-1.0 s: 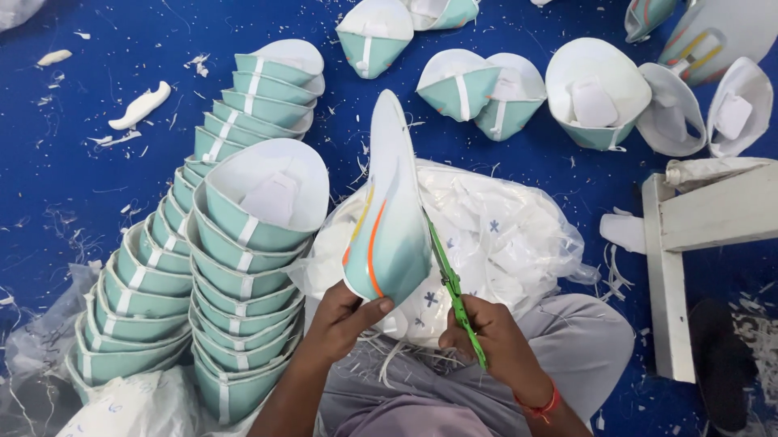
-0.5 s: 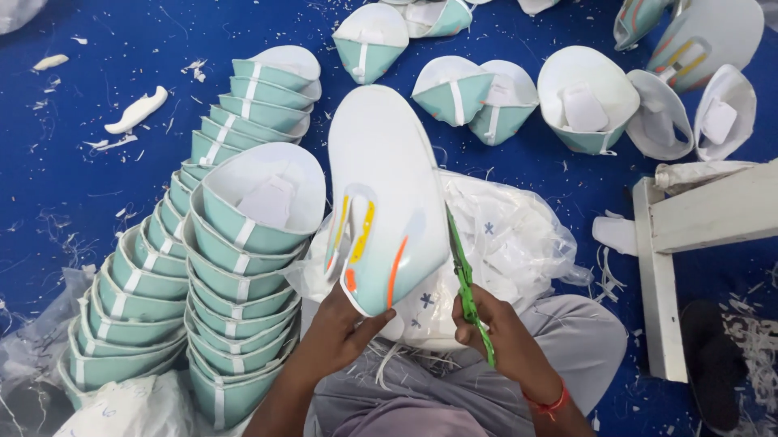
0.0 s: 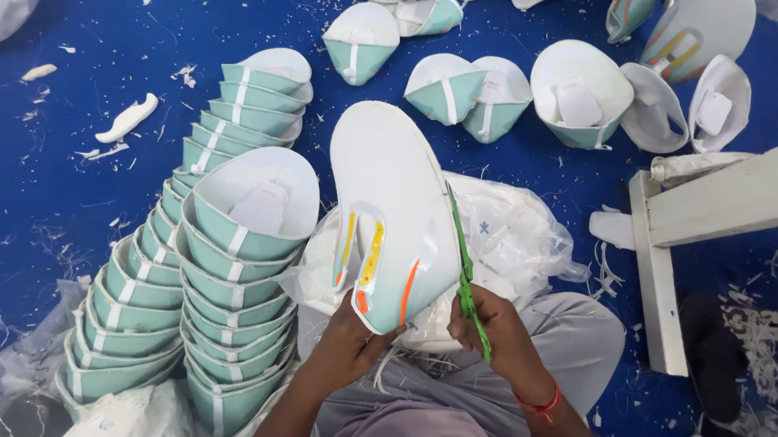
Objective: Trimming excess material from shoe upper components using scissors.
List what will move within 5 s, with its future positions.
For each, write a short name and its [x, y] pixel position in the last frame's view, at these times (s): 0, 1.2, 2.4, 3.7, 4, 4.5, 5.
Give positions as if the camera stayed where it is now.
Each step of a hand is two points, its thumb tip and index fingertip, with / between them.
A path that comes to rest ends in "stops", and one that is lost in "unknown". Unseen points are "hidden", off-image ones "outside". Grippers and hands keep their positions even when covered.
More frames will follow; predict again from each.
mint and white shoe upper: [395, 218] [432, 251] [353, 195] [345, 189] [347, 196] [353, 199] [399, 210]
green-handled scissors: [467, 279] [596, 234] [434, 289] [435, 296] [428, 298] [423, 299] [549, 255]
left hand: [395, 334]/[402, 310] [389, 296]/[395, 283] [354, 283]/[361, 267] [318, 269]/[329, 251] [320, 272]/[336, 256] [328, 282]/[344, 263] [342, 273]/[352, 258]
right hand: [451, 321]/[455, 323] [521, 256]/[529, 251] [413, 331]/[458, 328] [420, 337]/[465, 330] [421, 334]/[467, 326] [415, 336]/[457, 337] [494, 293]/[501, 275]

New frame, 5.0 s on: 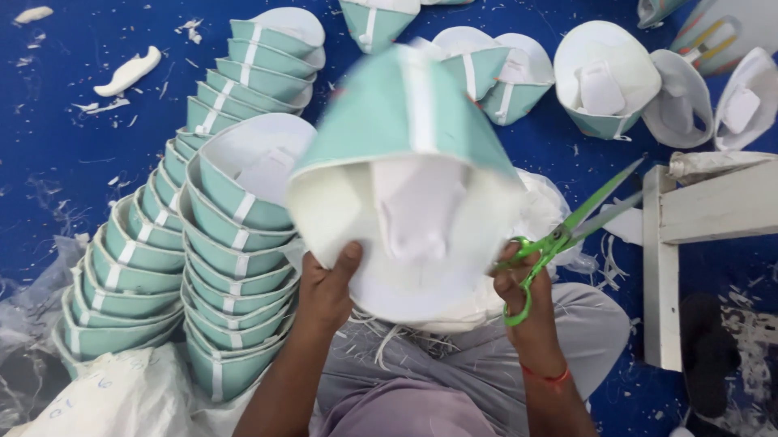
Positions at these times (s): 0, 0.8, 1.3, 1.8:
mint and white shoe upper: [408, 182] [481, 192] [478, 183] [360, 319]
green-handled scissors: [560, 239] [588, 236] [590, 230] [456, 256]
left hand: [346, 243]/[356, 229] [429, 290]/[405, 240] [393, 310]/[383, 290] [327, 205]/[340, 176]
right hand: [500, 274]/[508, 256] [496, 267]/[498, 227] [495, 267]/[498, 230] [455, 329]/[417, 315]

